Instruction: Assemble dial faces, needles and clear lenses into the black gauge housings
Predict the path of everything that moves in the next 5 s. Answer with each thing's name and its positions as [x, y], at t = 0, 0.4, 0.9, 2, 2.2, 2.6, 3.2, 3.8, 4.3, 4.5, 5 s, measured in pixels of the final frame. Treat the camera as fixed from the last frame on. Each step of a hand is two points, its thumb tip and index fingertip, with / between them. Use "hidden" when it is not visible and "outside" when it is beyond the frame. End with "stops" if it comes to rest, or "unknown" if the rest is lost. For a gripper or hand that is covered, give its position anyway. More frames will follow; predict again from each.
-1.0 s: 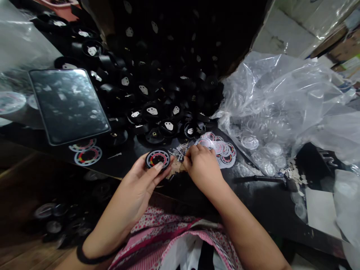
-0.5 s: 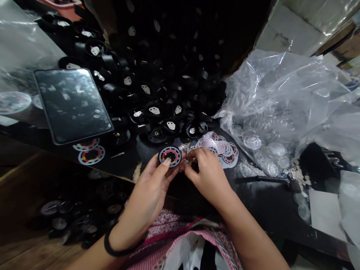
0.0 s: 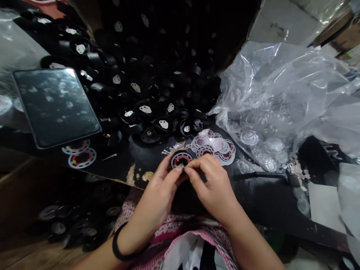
black gauge housing with dial face: [181, 160] [188, 165] [190, 167] [190, 173] [189, 173] [189, 173] [191, 174] [193, 177] [189, 185] [187, 181] [208, 178]
thin black rod tool: [254, 175] [254, 175] [254, 175] [254, 175] [254, 175] [254, 175] [254, 175] [254, 175] [254, 175] [254, 175] [266, 174]
small white gauge needle: [184, 167] [190, 171] [192, 173] [194, 180] [193, 179] [188, 185] [193, 180] [196, 183] [202, 180] [204, 179] [208, 177]
left hand: [181, 162]/[178, 150] [190, 170]/[187, 161] [195, 175]/[190, 167] [192, 180]/[190, 169] [192, 177]/[190, 167] [191, 174]/[192, 165] [193, 177]/[193, 164] [196, 185]/[194, 173] [190, 193]/[191, 175] [189, 188]/[187, 175] [201, 169]/[211, 175]
right hand: [189, 168]/[188, 173] [196, 169]/[194, 175] [198, 172]/[198, 179] [198, 179]/[199, 187] [201, 179]/[201, 185] [196, 188]/[195, 190] [199, 182]/[199, 187] [203, 182]/[202, 190] [201, 188]/[200, 200] [194, 185]/[197, 197] [279, 169]/[276, 166]

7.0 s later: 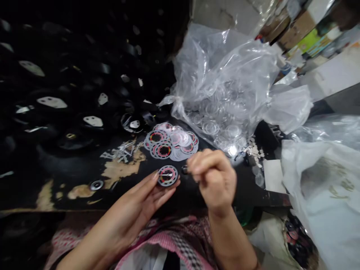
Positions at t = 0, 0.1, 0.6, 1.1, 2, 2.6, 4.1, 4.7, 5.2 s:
black gauge housing with dial face: [167, 175] [168, 174] [159, 175] [158, 173] [150, 171] [144, 179] hidden hidden hidden
black gauge housing: [93, 122] [93, 122] [93, 122] [93, 122] [93, 122] [93, 122] [106, 183] [114, 179] [120, 165]
thin black rod tool: [187, 170] [221, 161] [233, 162] stops
red and grey ring dial face: hidden hidden hidden hidden hidden hidden [162, 149] [174, 139] [154, 160]
small white gauge needle: [166, 175] [167, 174] [159, 175] [155, 173] [149, 171] hidden hidden hidden hidden
left hand: [162, 174]/[172, 171] [161, 173]/[171, 170] [155, 170]/[159, 165] [151, 172]/[154, 167] [145, 171]/[155, 165] [149, 174]/[152, 159] [90, 177]/[115, 169] [95, 169]/[121, 166] [103, 158]/[124, 152]
right hand: [205, 162]/[197, 169] [227, 155]/[220, 157] [186, 173]/[180, 171] [158, 172]/[157, 177] [209, 131]/[205, 125] [149, 170]/[142, 163] [153, 160]/[156, 143] [177, 137]/[172, 138] [153, 156]/[154, 149]

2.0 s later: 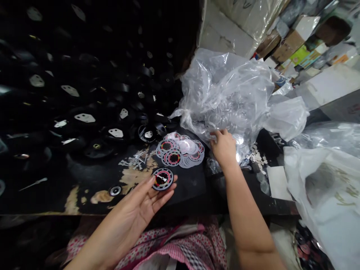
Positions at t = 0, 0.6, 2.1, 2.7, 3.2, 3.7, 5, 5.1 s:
black gauge housing: [116, 134] [116, 134] [125, 189] [132, 185] [138, 172] [153, 172] [123, 166] [126, 167]
red and grey ring dial face: hidden hidden [173, 157] [184, 148] [168, 167] [156, 173] [123, 166] [126, 167]
left hand: [159, 178]/[167, 172] [164, 181]/[165, 167] [114, 183]/[132, 176] [118, 176]/[138, 173] [126, 165]/[142, 161] [149, 174]/[153, 163] [125, 164]/[131, 157] [127, 165]/[133, 159]
right hand: [214, 140]/[211, 134] [165, 176]/[158, 170] [165, 168]/[167, 152] [187, 146]/[182, 147] [168, 164]/[168, 158] [160, 166]/[161, 166] [145, 171]/[150, 168] [149, 171]/[154, 172]

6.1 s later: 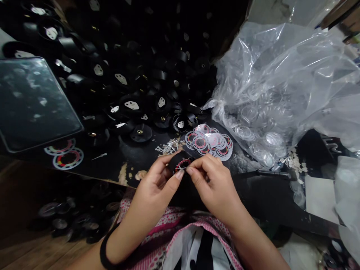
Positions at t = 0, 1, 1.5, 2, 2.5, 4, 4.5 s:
black gauge housing: [181, 162] [180, 170] [201, 173] [202, 173] [201, 171] [194, 164] [194, 162]
red and grey ring dial face: [183, 165] [196, 170] [201, 173] [202, 173] [201, 171] [194, 168] [194, 164]
small white gauge needle: [183, 169] [195, 171] [200, 172] hidden hidden hidden [194, 164]
left hand: [183, 168]/[181, 157] [180, 181]/[180, 163] [194, 166]/[200, 168] [201, 169]/[204, 170] [202, 170]/[204, 169] [194, 164]/[193, 159] [190, 158]/[190, 153]
right hand: [188, 168]/[189, 175] [187, 175]/[188, 188] [284, 168]/[280, 166] [216, 171]/[211, 184] [201, 177]/[198, 190] [199, 165]/[198, 168] [245, 137]/[239, 128]

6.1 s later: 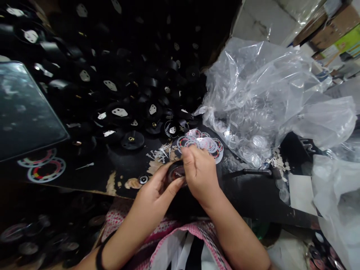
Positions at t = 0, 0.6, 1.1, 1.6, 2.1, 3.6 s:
black gauge housing: [184, 125] [196, 135] [167, 180] [160, 167] [175, 167] [157, 163]
red and grey ring dial face: hidden [193, 149] [192, 147] [191, 159] [178, 169] [158, 165]
left hand: [183, 178]/[181, 163] [141, 192]/[144, 173] [159, 171]/[171, 166] [151, 158]/[167, 157] [172, 169]/[175, 156] [159, 164]/[162, 156]
right hand: [184, 148]/[184, 165] [196, 139]/[196, 135] [191, 149]/[193, 137] [191, 157]/[190, 146] [179, 163]/[186, 163] [178, 166]/[179, 169]

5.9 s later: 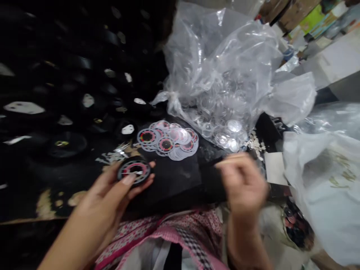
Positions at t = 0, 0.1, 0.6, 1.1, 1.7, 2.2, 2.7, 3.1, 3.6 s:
black gauge housing: [134, 172] [150, 172] [166, 173] [162, 173] [160, 175] [159, 171] [162, 175] [162, 173] [154, 171]
thin black rod tool: [233, 158] [233, 158] [207, 163] hidden hidden hidden hidden [229, 156] [232, 157]
red and grey ring dial face: [134, 173] [150, 172] [166, 173] [162, 172] [160, 175] [159, 169] [162, 178] [162, 173] [154, 176]
small white gauge needle: [137, 173] [151, 173] [166, 172] hidden hidden hidden hidden [161, 173] [154, 175]
left hand: [140, 167]/[140, 159] [144, 168]/[151, 165] [159, 169]/[167, 170] [160, 170]/[167, 167] [160, 170]/[166, 169] [163, 171]/[166, 168] [163, 170]/[167, 166] [152, 170]/[161, 165] [145, 176]/[151, 158]
right hand: [223, 159]/[218, 170] [257, 154]/[252, 150] [223, 152]/[222, 149] [161, 172]/[147, 189] [165, 177]/[152, 194] [160, 188]/[156, 205] [155, 179]/[147, 194] [245, 149]/[239, 144] [161, 180]/[157, 179]

